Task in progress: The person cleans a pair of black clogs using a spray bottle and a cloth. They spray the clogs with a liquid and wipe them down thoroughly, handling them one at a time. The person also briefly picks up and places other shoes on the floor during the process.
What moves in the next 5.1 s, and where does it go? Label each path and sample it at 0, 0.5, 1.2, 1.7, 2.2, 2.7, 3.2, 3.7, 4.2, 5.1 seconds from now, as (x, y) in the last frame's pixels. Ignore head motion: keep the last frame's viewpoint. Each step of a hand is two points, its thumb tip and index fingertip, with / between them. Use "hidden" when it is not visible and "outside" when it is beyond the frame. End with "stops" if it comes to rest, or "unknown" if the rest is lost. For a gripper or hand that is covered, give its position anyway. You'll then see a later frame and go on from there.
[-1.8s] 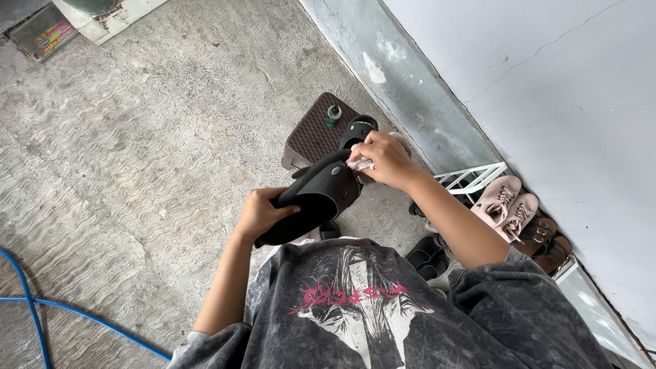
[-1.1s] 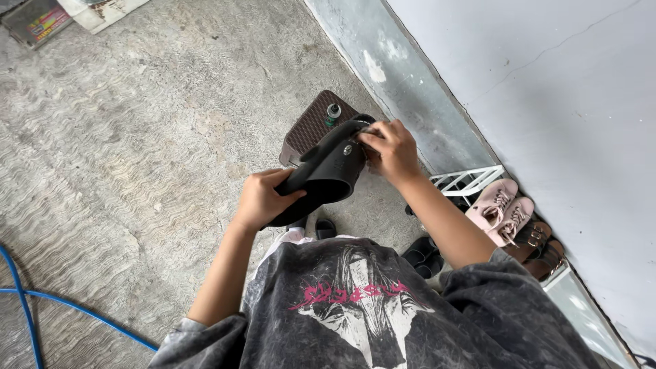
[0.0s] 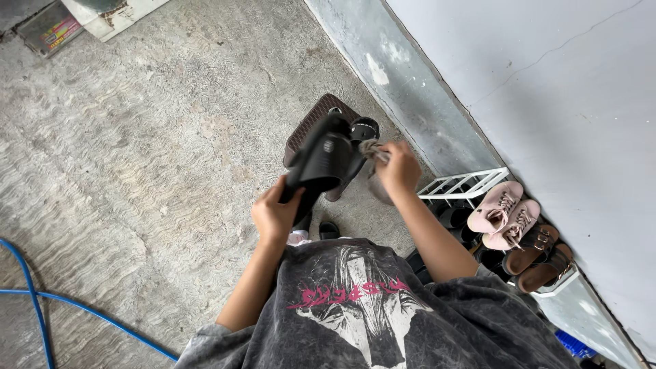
black shark slide sandal: (318, 164) (327, 177) (327, 186) (323, 193) (320, 185) (308, 149) (318, 143) (325, 137) (315, 134) (302, 133)
beige cleaning cloth: (375, 160) (354, 169) (345, 159) (365, 172) (367, 162) (339, 176) (323, 169) (327, 195) (319, 200) (315, 195)
left hand: (301, 187)/(282, 173) (309, 196)/(300, 178) (308, 201)/(304, 181) (300, 212)/(292, 191) (298, 201)/(286, 184) (303, 166)/(293, 163) (306, 168)/(307, 177) (319, 172)/(304, 160) (313, 166)/(292, 156) (297, 162)/(278, 156)
right hand: (381, 156)/(383, 152) (343, 145)/(350, 140) (338, 162)/(347, 160) (360, 152)/(364, 150) (358, 141)/(360, 137) (336, 169)/(343, 160) (321, 171)/(334, 162) (331, 161)/(335, 157) (320, 167)/(321, 153) (317, 176)/(312, 166)

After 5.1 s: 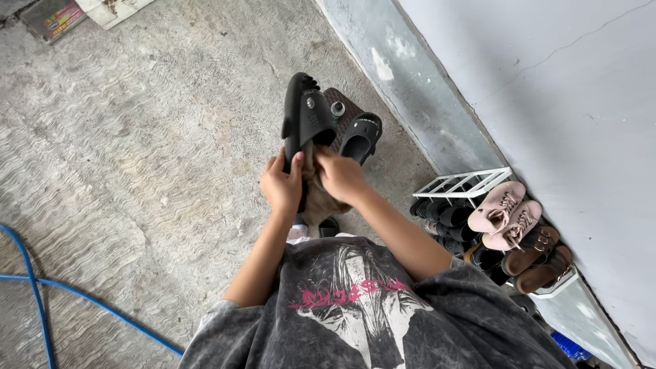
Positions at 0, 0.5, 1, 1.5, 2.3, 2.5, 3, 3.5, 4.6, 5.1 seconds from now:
black shark slide sandal: (306, 125) (308, 128) (312, 145) (323, 175) (325, 161) (330, 162) (323, 161) (333, 158) (317, 145) (312, 129)
beige cleaning cloth: (318, 189) (323, 189) (331, 204) (343, 140) (338, 164) (349, 154) (348, 151) (366, 152) (341, 160) (337, 162)
left hand: (301, 154)/(282, 147) (301, 160)/(283, 151) (299, 165)/(288, 156) (321, 187)/(315, 171) (316, 191)/(313, 174) (315, 192)/(313, 173) (314, 189)/(311, 170) (320, 183)/(314, 157) (305, 172)/(293, 160) (302, 157)/(289, 146)
right hand: (321, 169)/(315, 159) (318, 159)/(321, 158) (321, 191)/(323, 176) (330, 156)/(338, 135) (327, 172)/(334, 165) (342, 153)/(348, 149) (333, 170)/(335, 165) (365, 142)/(367, 141) (336, 169)/(346, 152) (336, 166)/(350, 145)

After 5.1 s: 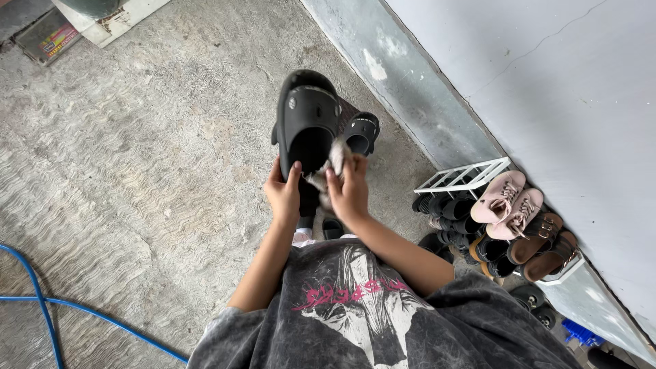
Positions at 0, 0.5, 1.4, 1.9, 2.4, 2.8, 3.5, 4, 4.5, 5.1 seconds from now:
black shark slide sandal: (306, 135) (304, 136) (327, 179) (312, 171) (326, 168) (323, 167) (306, 172) (311, 173) (306, 178) (309, 179)
beige cleaning cloth: (332, 167) (342, 163) (379, 144) (340, 169) (343, 185) (341, 178) (325, 173) (353, 147) (325, 140) (355, 139)
left hand: (298, 163)/(284, 153) (295, 168)/(296, 163) (323, 179)/(286, 142) (289, 163)/(279, 160) (301, 165)/(298, 173) (298, 177)/(303, 183) (279, 179)/(291, 181) (291, 180)/(290, 176) (288, 172)/(300, 179) (281, 184)/(294, 185)
right hand: (332, 171)/(344, 150) (323, 174)/(350, 151) (372, 161)/(384, 134) (343, 183)/(350, 151) (337, 177)/(336, 166) (345, 168)/(343, 165) (327, 186)/(322, 176) (370, 154)/(370, 144) (323, 177)/(317, 155) (342, 157)/(355, 130)

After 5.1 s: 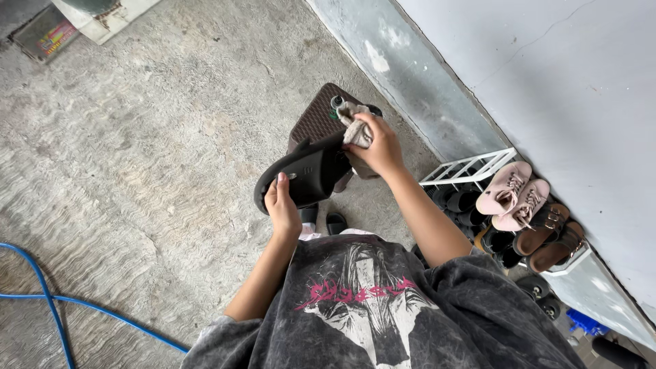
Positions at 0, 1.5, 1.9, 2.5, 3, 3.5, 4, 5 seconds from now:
black shark slide sandal: (310, 171) (319, 139) (293, 145) (293, 160) (303, 154) (316, 163) (291, 145) (276, 167)
beige cleaning cloth: (356, 129) (333, 165) (353, 158) (346, 153) (325, 145) (326, 138) (340, 164) (325, 173)
left hand: (281, 177)/(295, 178) (308, 172)/(302, 157) (280, 163)/(284, 156) (289, 174)/(288, 175) (315, 185)/(305, 187) (327, 177)/(317, 178) (291, 153)/(297, 160) (260, 179)/(270, 176)
right hand: (343, 148)/(356, 120) (328, 172)/(341, 145) (344, 161)/(350, 145) (344, 159)/(344, 137) (332, 158)/(331, 137) (332, 148)/(329, 135) (326, 180)/(342, 155) (335, 183)/(336, 160)

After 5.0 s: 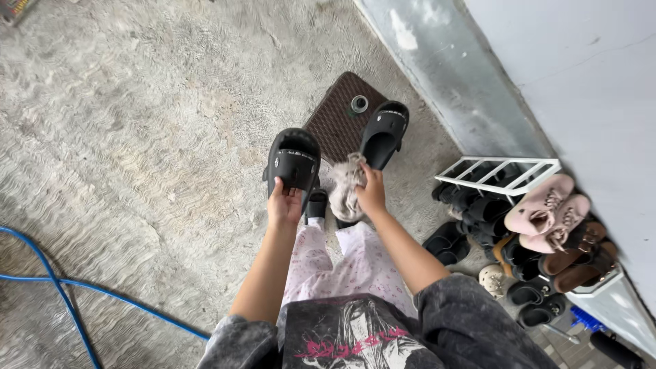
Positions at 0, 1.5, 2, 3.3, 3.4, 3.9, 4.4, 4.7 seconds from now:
black shark slide sandal: (293, 166) (349, 189) (410, 226) (392, 226) (392, 227) (386, 231) (350, 245) (350, 245)
black shark slide sandal: (383, 135) (297, 120) (348, 162) (362, 200) (361, 198) (357, 204) (329, 226) (329, 226)
beige cleaning cloth: (346, 187) (255, 117) stops
black clog with charms: hidden (407, 330) (407, 330) (407, 330) (407, 330) (407, 330) (407, 330) outside
left hand: (275, 180)/(286, 174) (278, 174)/(276, 169) (302, 203)/(302, 199) (343, 206)/(339, 193) (343, 206)/(338, 193) (340, 214)/(344, 198) (358, 268)/(370, 257) (347, 341)/(359, 335)
right hand: (356, 188)/(360, 163) (322, 224)/(341, 224) (367, 255)/(377, 255) (365, 238)/(372, 240) (366, 237)/(373, 239) (360, 242)/(367, 243) (369, 317)/(374, 313) outside

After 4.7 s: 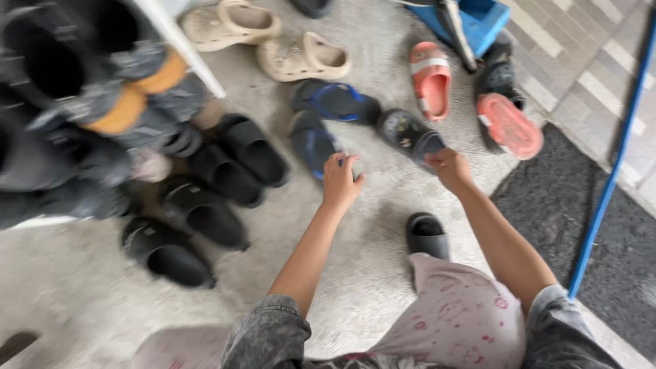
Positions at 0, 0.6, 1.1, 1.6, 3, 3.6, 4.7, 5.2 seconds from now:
black clog with charms: (413, 139) (415, 162) (419, 169) (390, 156) (174, 300) outside outside outside
black clog with charms: (498, 87) (498, 87) (498, 87) (487, 105) (223, 231) (58, 330) outside outside
coral slide with white stripe: (509, 125) (484, 153) (473, 139) (432, 122) (432, 122) hidden hidden hidden
left hand: (362, 176)/(355, 157) (391, 187)/(388, 162) (379, 178)/(372, 157) (358, 173)/(347, 173) (201, 278)/(198, 278) outside outside outside
right hand: (425, 162)/(428, 162) (476, 184)/(498, 156) (479, 157)/(487, 148) (464, 162)/(475, 160) (247, 250)/(248, 224) (143, 334)/(125, 332) outside outside

